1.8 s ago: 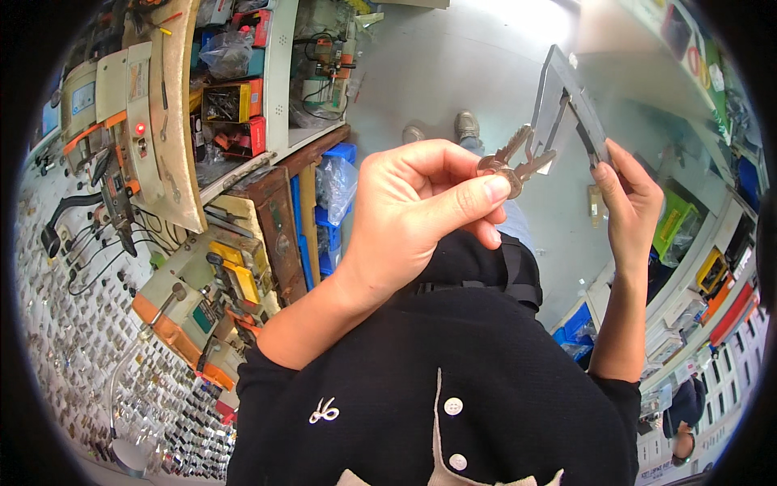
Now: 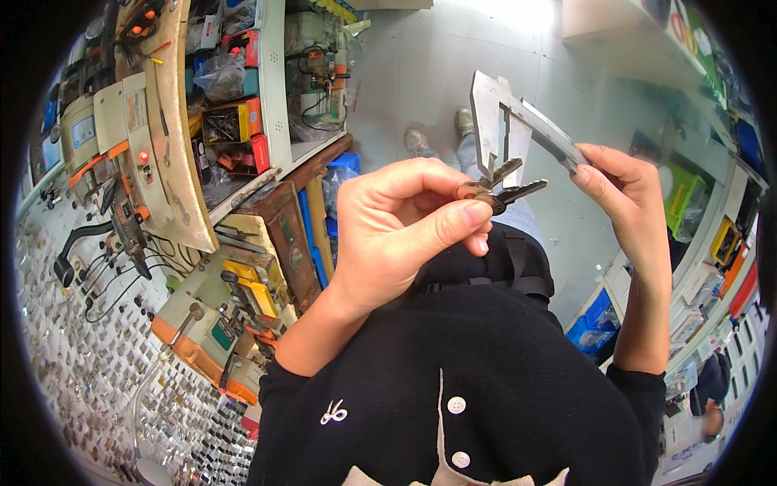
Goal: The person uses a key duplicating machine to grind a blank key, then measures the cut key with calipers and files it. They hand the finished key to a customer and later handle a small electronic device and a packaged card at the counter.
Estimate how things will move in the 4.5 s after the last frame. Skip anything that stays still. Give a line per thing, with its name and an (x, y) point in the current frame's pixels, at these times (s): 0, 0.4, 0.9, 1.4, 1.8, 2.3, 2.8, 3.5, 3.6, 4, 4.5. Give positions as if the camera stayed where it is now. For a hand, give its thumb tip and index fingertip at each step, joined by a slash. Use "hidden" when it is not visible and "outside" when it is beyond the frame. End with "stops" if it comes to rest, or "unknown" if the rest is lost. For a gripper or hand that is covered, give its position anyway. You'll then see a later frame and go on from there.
pair of metal keys: (498, 191) (480, 228) (475, 255) (472, 259) (472, 255) (473, 249) (383, 211) (288, 354) (285, 364) (276, 395) (449, 442)
steel vernier caliper: (516, 118) (533, 127) (546, 149) (546, 149) (547, 146) (547, 144) (536, 14) (279, 227) (251, 226) hidden hidden
left hand: (477, 212)/(481, 192) (470, 238)/(472, 226) (468, 252)/(471, 238) (470, 257)/(467, 242) (470, 253)/(470, 240) (472, 249)/(476, 230) (368, 223)/(388, 222) (293, 361)/(295, 351) (288, 371)/(290, 361) (281, 399)/(282, 391) (452, 442)/(451, 436)
right hand: (575, 172)/(569, 159) (594, 185)/(609, 152) (603, 204)/(628, 159) (603, 212)/(633, 160) (605, 209)/(633, 162) (607, 205)/(637, 161) (554, 61)/(536, 60) (314, 226)/(304, 217) (283, 227)/(281, 221) (209, 214)/(218, 216) (314, 289)/(322, 283)

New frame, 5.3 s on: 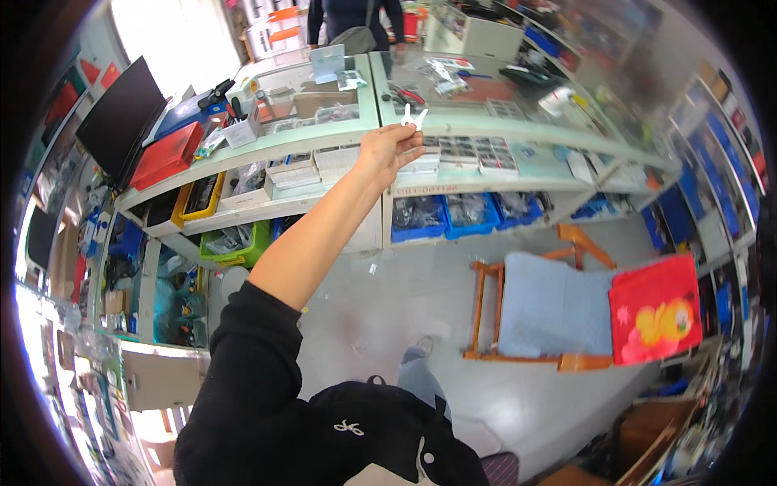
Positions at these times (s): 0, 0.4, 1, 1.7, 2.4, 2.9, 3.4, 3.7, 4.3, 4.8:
pair of metal keys: (413, 119) (378, 63) (373, 46) (364, 50) hidden hidden hidden hidden hidden hidden
left hand: (411, 126)/(411, 128) (380, 65)/(376, 69) (375, 47)/(372, 50) (364, 50)/(363, 52) (417, 166)/(407, 167) (391, 338)/(373, 337) (332, 389)/(316, 387) (254, 376)/(244, 379) (197, 452)/(195, 455) (162, 483)/(159, 483)
right hand: (518, 469)/(511, 466) (592, 248)/(584, 247) (542, 293)/(538, 297) (542, 269)/(538, 276) (515, 217)/(515, 222) (394, 176)/(389, 179) (205, 188)/(149, 201) (243, 303)/(236, 307) (242, 384)/(243, 384) (126, 437)/(126, 440)

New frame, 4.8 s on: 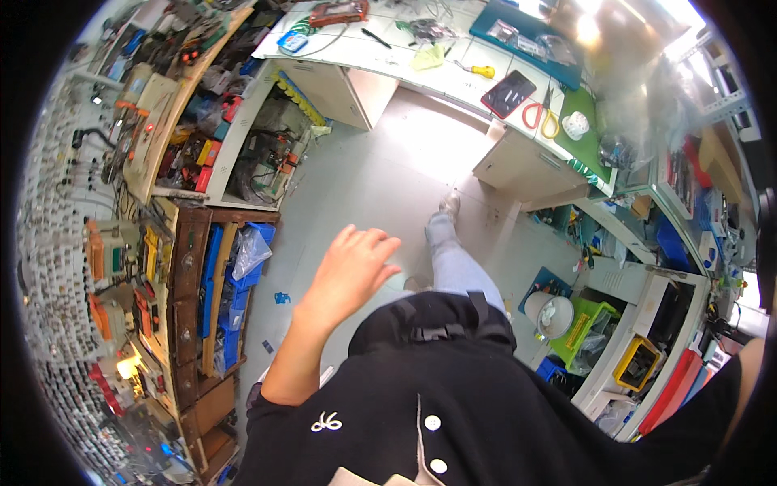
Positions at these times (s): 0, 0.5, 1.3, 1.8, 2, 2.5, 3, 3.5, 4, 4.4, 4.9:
coiled white cable: hidden (429, 5) (429, 5) (429, 5) (429, 5) (429, 5) (429, 5) outside outside outside outside
left hand: (392, 268)/(392, 244) (392, 102)/(384, 93) (430, 44)/(441, 30) (421, 42)/(423, 28) (419, 44)/(422, 30) (417, 44)/(422, 35) (424, 23)/(424, 28) outside/(434, 7) outside (432, 5)/(442, 5) outside
right hand: (512, 265)/(506, 237) outside (423, 150)/(436, 153) (439, 49)/(450, 58) (439, 49)/(451, 61) (453, 47)/(457, 52) (435, 47)/(451, 56) (451, 51)/(468, 53) (463, 45)/(479, 49) (465, 52)/(480, 54) (487, 47)/(501, 51)

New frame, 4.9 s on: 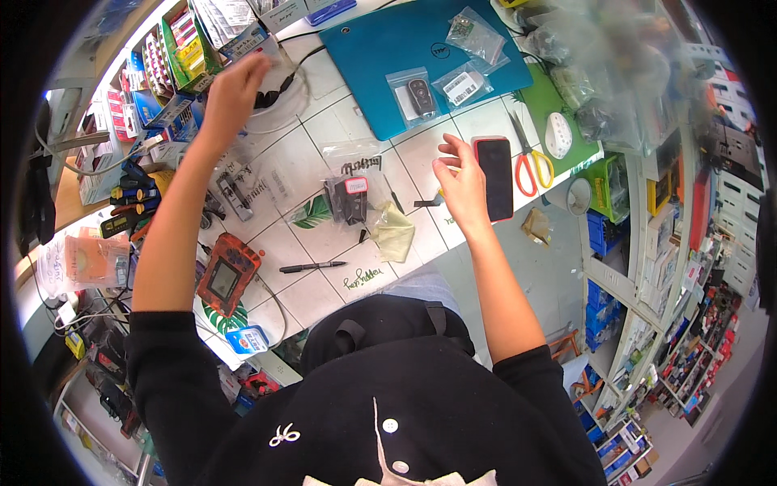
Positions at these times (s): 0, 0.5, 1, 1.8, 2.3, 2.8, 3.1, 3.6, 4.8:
clear bag with L7L8 barcode label: (461, 86) (461, 86) (467, 92) (414, 150) (398, 146) (354, 157) (354, 155) (390, 148) (345, 149)
silver oval smart key fob: hidden hidden (464, 93) (417, 145) (435, 146) (501, 169) (503, 191) (498, 195) (455, 205)
left hand: (265, 71)/(271, 66) (283, 77)/(301, 58) (384, 106)/(392, 80) (395, 161)/(394, 131) (363, 151)/(373, 145) (313, 173)/(327, 158) (317, 175)/(328, 161) (357, 170)/(364, 153) (325, 175)/(326, 161)
right hand: (438, 162)/(445, 139) (469, 106)/(481, 103) (480, 96)/(488, 99) (468, 135)/(430, 127) (469, 137)/(443, 121) (543, 135)/(528, 124) (563, 141)/(496, 117) (544, 144)/(485, 121) (493, 189)/(451, 149)

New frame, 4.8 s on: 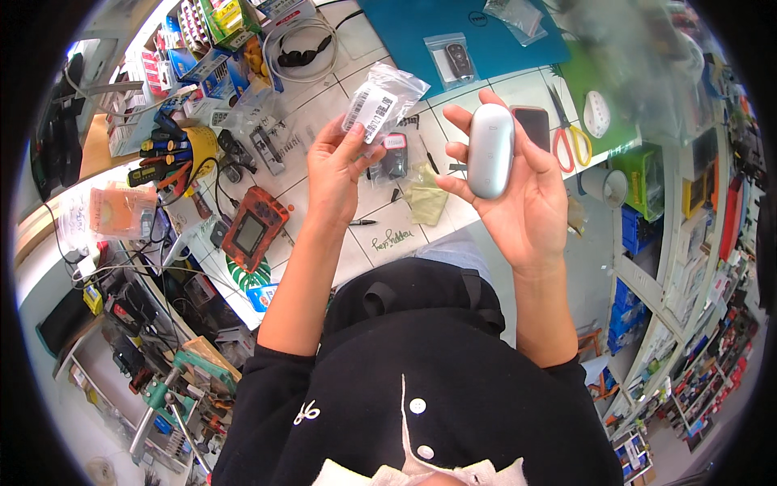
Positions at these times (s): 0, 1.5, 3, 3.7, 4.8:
clear bag with L7L8 barcode label: (381, 102) (407, 80) stops
silver oval smart key fob: (490, 151) (254, 292) (256, 272) (252, 272) (262, 268)
clear bag with small circuit board: (516, 16) (516, 16) (518, 12) (511, 12) (473, 11)
left hand: (360, 124)/(362, 113) (250, 290)/(253, 278) (256, 268)/(253, 257) (251, 267)/(252, 260) (262, 264)/(262, 257)
right hand: (530, 136)/(487, 96) (444, 95)/(455, 89) (537, 35)/(554, 34) (531, 35)/(537, 35) (349, 168)/(350, 149)

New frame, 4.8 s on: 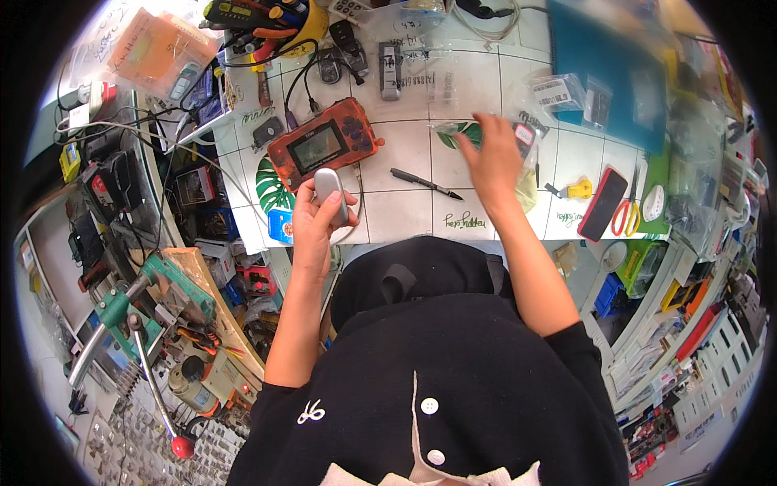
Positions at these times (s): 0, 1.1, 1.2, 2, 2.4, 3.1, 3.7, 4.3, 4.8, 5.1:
clear bag with L7L8 barcode label: (555, 92) (555, 92) (555, 92) (555, 92) (549, 90) (560, 166) (482, 156) (475, 158) (489, 152) (502, 139)
silver oval smart key fob: (330, 196) (458, 142) (458, 142) (364, 160) (375, 155) (352, 166) (303, 191) (271, 199) (290, 191) (297, 187)
empty clear bag with FC barcode label: (447, 87) (542, 171) (543, 172) (468, 108) (484, 59) (484, 59) hidden hidden hidden hidden
left hand: (337, 192)/(332, 182) (496, 166)/(465, 122) (497, 167)/(465, 123) (374, 156)/(368, 145) (385, 151)/(377, 140) (359, 164)/(355, 152) (300, 188)/(301, 179) (264, 195)/(270, 189) (284, 187)/(288, 178) (293, 182)/(297, 175)
right hand: (463, 136)/(477, 119) (607, 206)/(610, 211) (609, 204)/(612, 209) (513, 122)/(506, 114) (578, 90)/(594, 76) (556, 127)/(529, 116) (450, 123)/(444, 119) (433, 129)/(430, 125) (436, 122)/(427, 122) (436, 103)/(437, 108)

